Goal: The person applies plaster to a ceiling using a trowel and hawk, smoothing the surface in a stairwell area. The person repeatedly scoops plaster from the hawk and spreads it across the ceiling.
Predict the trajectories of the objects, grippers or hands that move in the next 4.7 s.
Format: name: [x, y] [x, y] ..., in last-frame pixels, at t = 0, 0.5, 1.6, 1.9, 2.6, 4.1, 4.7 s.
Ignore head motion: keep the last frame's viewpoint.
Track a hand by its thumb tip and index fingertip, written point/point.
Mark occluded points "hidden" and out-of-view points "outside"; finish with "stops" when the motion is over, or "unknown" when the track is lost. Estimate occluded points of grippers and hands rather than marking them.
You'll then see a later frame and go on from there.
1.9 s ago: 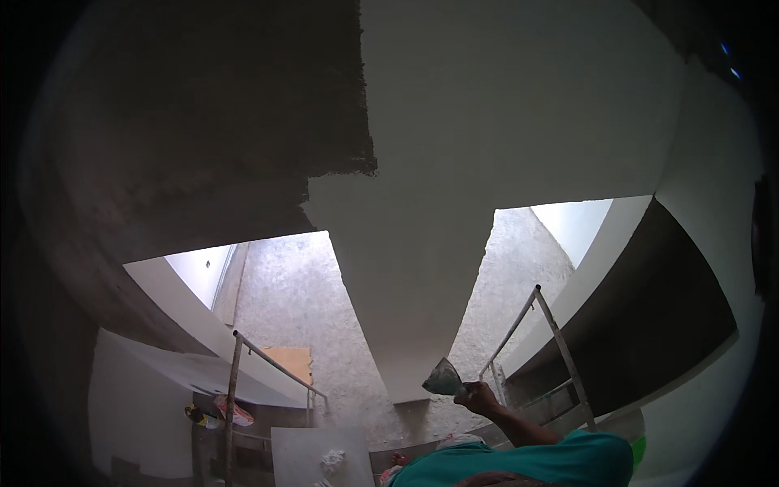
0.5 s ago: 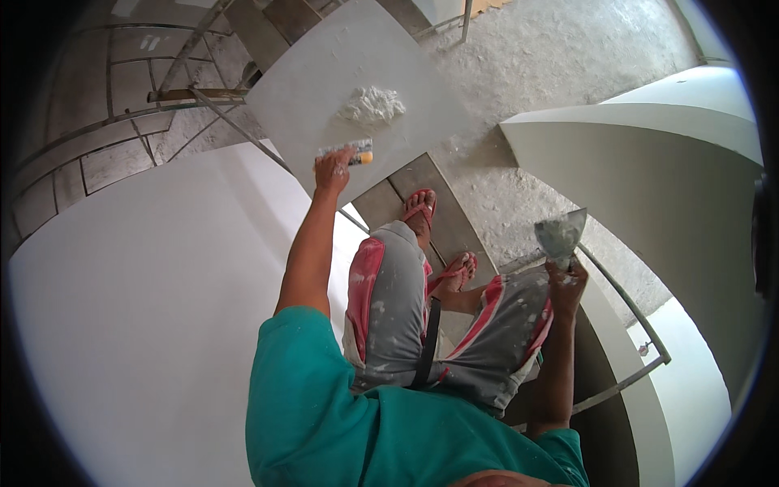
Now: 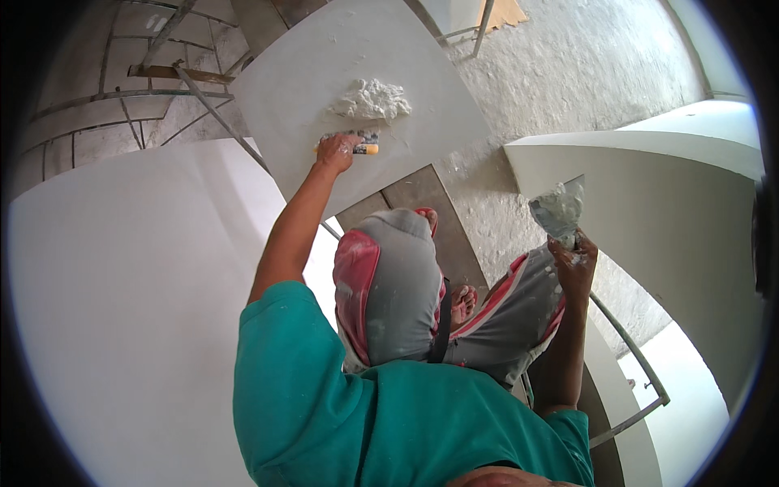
narrow metal putty knife: [560, 217] [560, 236] [554, 233] [554, 232] [552, 236] [615, 146] hidden
wide plastering blade with orange and black grip: [353, 142] [338, 141] [359, 164] [329, 135] [322, 138] [466, 62] hidden
left hand: [343, 147]/[356, 137] [325, 147]/[337, 136] [341, 172]/[354, 160] [334, 146]/[337, 127] [317, 149]/[323, 136] [429, 98]/[512, 56] unknown
right hand: [553, 244]/[558, 232] [551, 260]/[557, 253] [546, 259]/[556, 249] [547, 256]/[556, 248] [544, 259]/[552, 259] [614, 221]/[631, 193] unknown

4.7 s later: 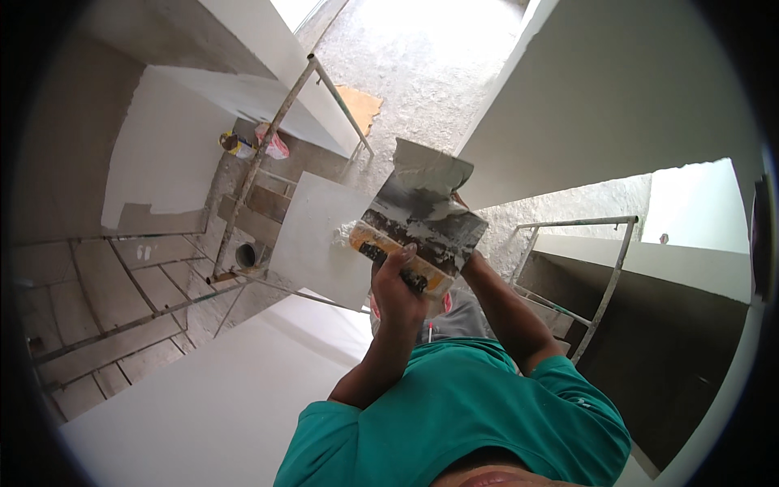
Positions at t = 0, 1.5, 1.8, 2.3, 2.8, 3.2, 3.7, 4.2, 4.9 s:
narrow metal putty knife: [436, 168] [577, 275] [593, 246] [561, 198] [579, 228] [564, 264] [583, 209] [591, 171] [556, 212]
wide plastering blade with orange and black grip: [417, 235] [465, 104] [453, 130] [492, 151] [489, 176] [469, 183] [448, 212] [535, 227] [542, 149]
left hand: [405, 248]/[403, 226] [452, 125]/[435, 88] [442, 149]/[431, 114] [497, 206]/[495, 167] [451, 186]/[507, 169] [440, 191]/[483, 180] [416, 220]/[422, 195] [521, 236]/[520, 203] [515, 169]/[514, 125]
right hand: [420, 214]/[426, 195] [570, 305]/[583, 298] [586, 285]/[609, 258] [575, 249]/[586, 209] [584, 282]/[605, 234] [585, 298]/[593, 254] [576, 267]/[600, 227] [549, 223]/[573, 183] [548, 238]/[573, 211]

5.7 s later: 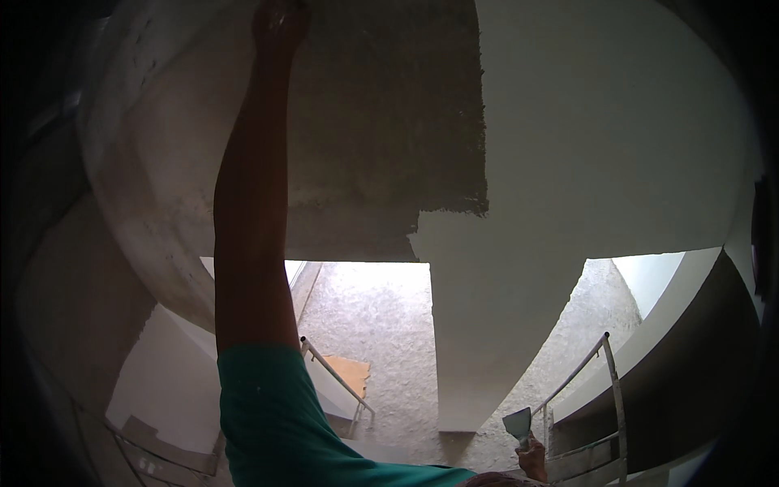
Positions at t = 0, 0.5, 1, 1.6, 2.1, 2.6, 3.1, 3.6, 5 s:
wide plastering blade with orange and black grip: [387, 174] [358, 56] [368, 86] [380, 124] [383, 232] [383, 207] [384, 179] [384, 149] hidden
left hand: [301, 2]/outside [361, 67]/[370, 44] outside [366, 137]/[381, 107] [375, 249]/[391, 228] outside [318, 17]/outside [356, 145]/[378, 111] outside
right hand: [515, 450]/[525, 435] [511, 453]/[522, 436] [505, 450]/[514, 434] [520, 447]/[529, 429] [521, 456]/[530, 436] [509, 454]/[518, 436] [513, 456]/[521, 437] [525, 455]/[533, 440] [515, 461]/[521, 453]

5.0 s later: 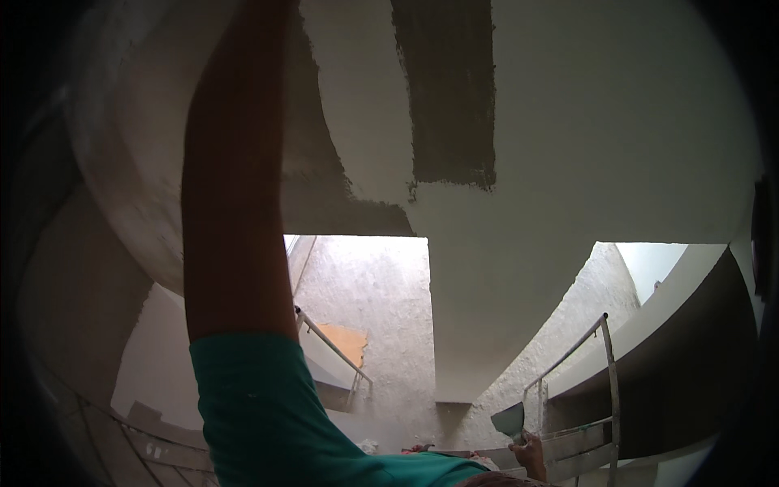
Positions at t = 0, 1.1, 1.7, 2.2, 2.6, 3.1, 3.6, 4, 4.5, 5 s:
narrow metal putty knife: [511, 424] [535, 431] [520, 415] [517, 423] [526, 417] [530, 425] [470, 375] [477, 385] [471, 352] [481, 369]
wide plastering blade with orange and black grip: hidden [381, 255] [310, 14] [345, 97] [371, 161] [378, 260] [403, 359] [442, 388] [402, 396] [432, 392]
left hand: outside [381, 271]/[390, 250] [295, 44]/outside outside [336, 135]/[357, 100] [377, 276]/[386, 251] [410, 383]/[397, 360] [432, 405]/[444, 376] [392, 404]/[393, 392] [417, 402]/[425, 387]
right hand: [509, 447]/[515, 437] [535, 451]/[540, 447] [519, 439]/[526, 426] [519, 448]/[525, 435] [526, 439]/[534, 427] [532, 446]/[539, 438] [483, 400]/[486, 374] [482, 405]/[482, 380] [470, 386]/[482, 356] [461, 380]/[468, 353]

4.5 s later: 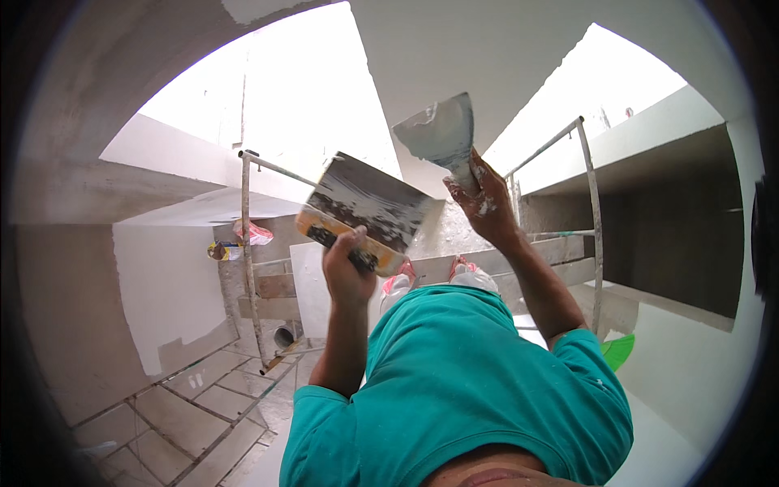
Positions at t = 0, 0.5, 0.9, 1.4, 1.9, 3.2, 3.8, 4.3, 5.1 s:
narrow metal putty knife: [444, 139] [459, 162] [466, 174] [504, 214] [499, 212] [540, 212] [537, 205] [541, 213] [571, 209]
wide plastering blade with orange and black grip: [364, 214] [402, 203] [253, 82] hidden hidden hidden hidden hidden hidden
left hand: [353, 230]/[351, 211] [384, 222]/[390, 196] [250, 103]/[234, 84] unknown
right hand: [451, 187]/[461, 144] [437, 178]/[441, 140] [476, 199]/[479, 172] [500, 237]/[505, 224] [500, 236]/[502, 234] [540, 234]/[543, 229] [544, 231]/[548, 232] [540, 238]/[545, 237] [571, 235]/[576, 226]

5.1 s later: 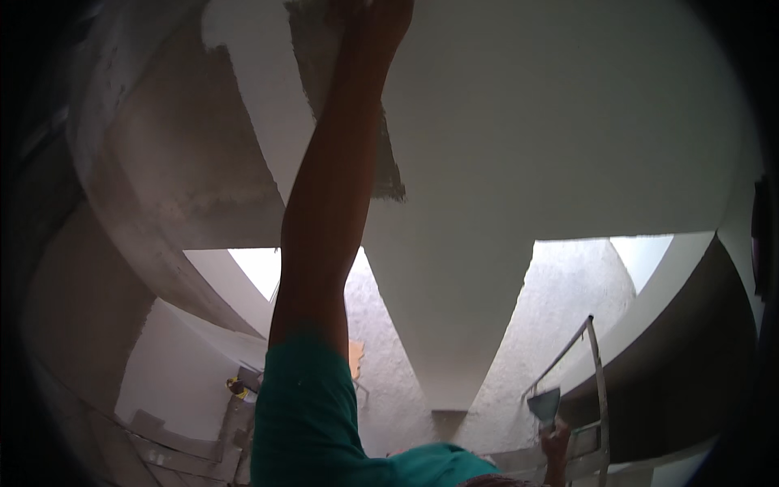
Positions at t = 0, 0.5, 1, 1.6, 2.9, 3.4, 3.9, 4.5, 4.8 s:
narrow metal putty knife: [545, 408] [483, 363] [460, 367] hidden [494, 419] [502, 412] [542, 414] [552, 419] [547, 420]
wide plastering blade with orange and black grip: hidden [410, 330] [412, 361] [397, 362] [238, 35] [202, 1] [211, 3] [222, 5] [228, 7]
left hand: outside [413, 350]/[402, 325] [387, 371]/[413, 351] [381, 368]/[387, 351] [234, 38]/[236, 23] [217, 10]/[207, 10] outside outside [245, 5]/[232, 5]
right hand: [543, 430]/[549, 422] [488, 392]/[503, 366] [468, 392]/[480, 360] [451, 360]/[455, 332] [493, 437]/[499, 432] [506, 430]/[509, 430] [541, 434]/[543, 435] [550, 439]/[553, 436] [545, 443]/[547, 442]

